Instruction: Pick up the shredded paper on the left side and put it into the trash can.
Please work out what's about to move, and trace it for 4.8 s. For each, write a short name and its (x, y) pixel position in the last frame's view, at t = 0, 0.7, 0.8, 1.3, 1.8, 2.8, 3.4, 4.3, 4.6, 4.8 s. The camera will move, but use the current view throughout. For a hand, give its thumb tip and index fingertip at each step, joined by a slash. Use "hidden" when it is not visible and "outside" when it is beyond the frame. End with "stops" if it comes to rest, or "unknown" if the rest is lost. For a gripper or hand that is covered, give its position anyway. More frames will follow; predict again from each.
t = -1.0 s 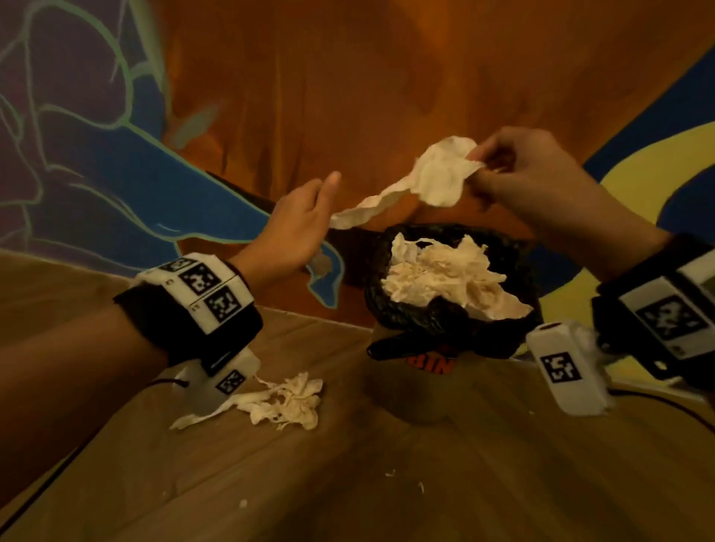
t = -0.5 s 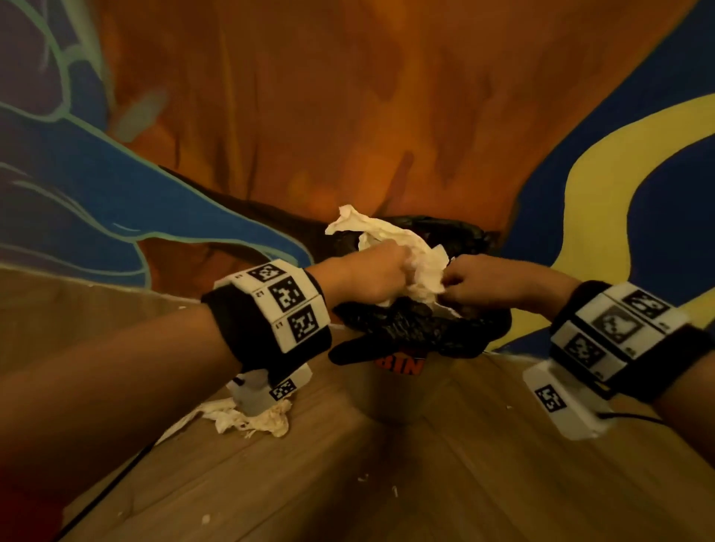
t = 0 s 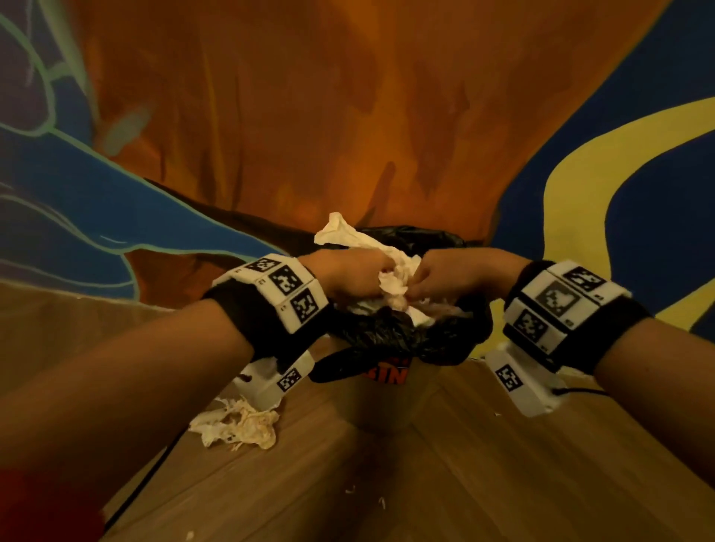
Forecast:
long twisted paper strip: (210, 425) (210, 425) (210, 425) (210, 425) (210, 425) (198, 398) (312, 207) (379, 253) hidden hidden
shredded paper clump: (254, 426) (254, 426) (254, 426) (254, 426) (254, 426) (237, 394) (402, 241) (423, 277) hidden hidden
left hand: (388, 287)/(392, 278) (374, 276)/(380, 285) (384, 278)/(368, 293) (381, 298)/(391, 248) (211, 324)/(223, 311) (186, 403)/(194, 399) (305, 216)/(313, 212) (378, 267)/(387, 240) (313, 255)/(320, 229) (189, 300)/(201, 300)
right hand: (404, 297)/(429, 306) (391, 289)/(411, 318) (396, 306)/(428, 325) (403, 298)/(389, 289) (227, 289)/(216, 294) (237, 394)/(246, 395) (389, 250)/(408, 232) (434, 267)/(428, 278) (317, 203)/(294, 208) (195, 299)/(176, 305)

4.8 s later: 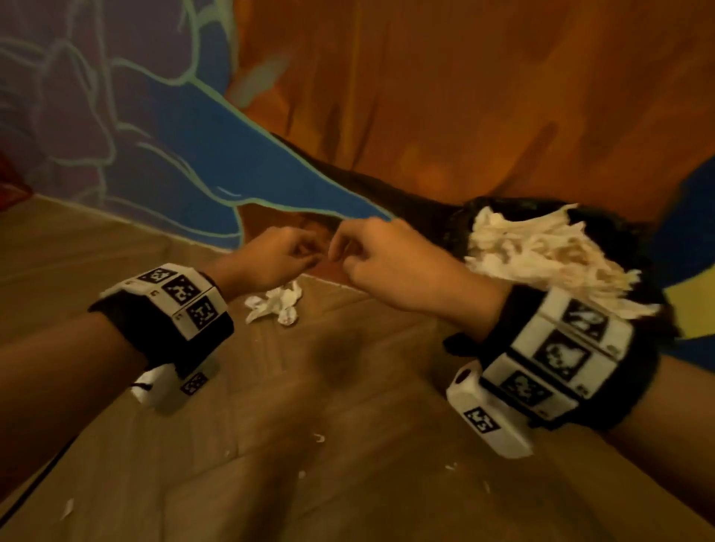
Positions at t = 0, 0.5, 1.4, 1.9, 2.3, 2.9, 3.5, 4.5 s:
crumpled white paper piece: (269, 303) (269, 303) (260, 352) (251, 331) (236, 361) (248, 393) (240, 402) (426, 184)
small crumpled paper ball: (287, 316) (287, 316) (287, 316) (287, 316) (320, 359) (313, 431) hidden hidden
left hand: (317, 259)/(326, 260) (280, 320)/(262, 286) (242, 354)/(257, 349) (235, 311)/(250, 319) (266, 368)/(261, 363) (254, 401)/(270, 389) (245, 410)/(260, 402) (427, 188)/(431, 175)
right hand: (345, 259)/(325, 263) (315, 331)/(309, 331) (298, 349)/(274, 346) (349, 310)/(337, 316) (299, 364)/(308, 349) (310, 454)/(287, 426) (365, 436)/(337, 430) (556, 212)/(533, 188)

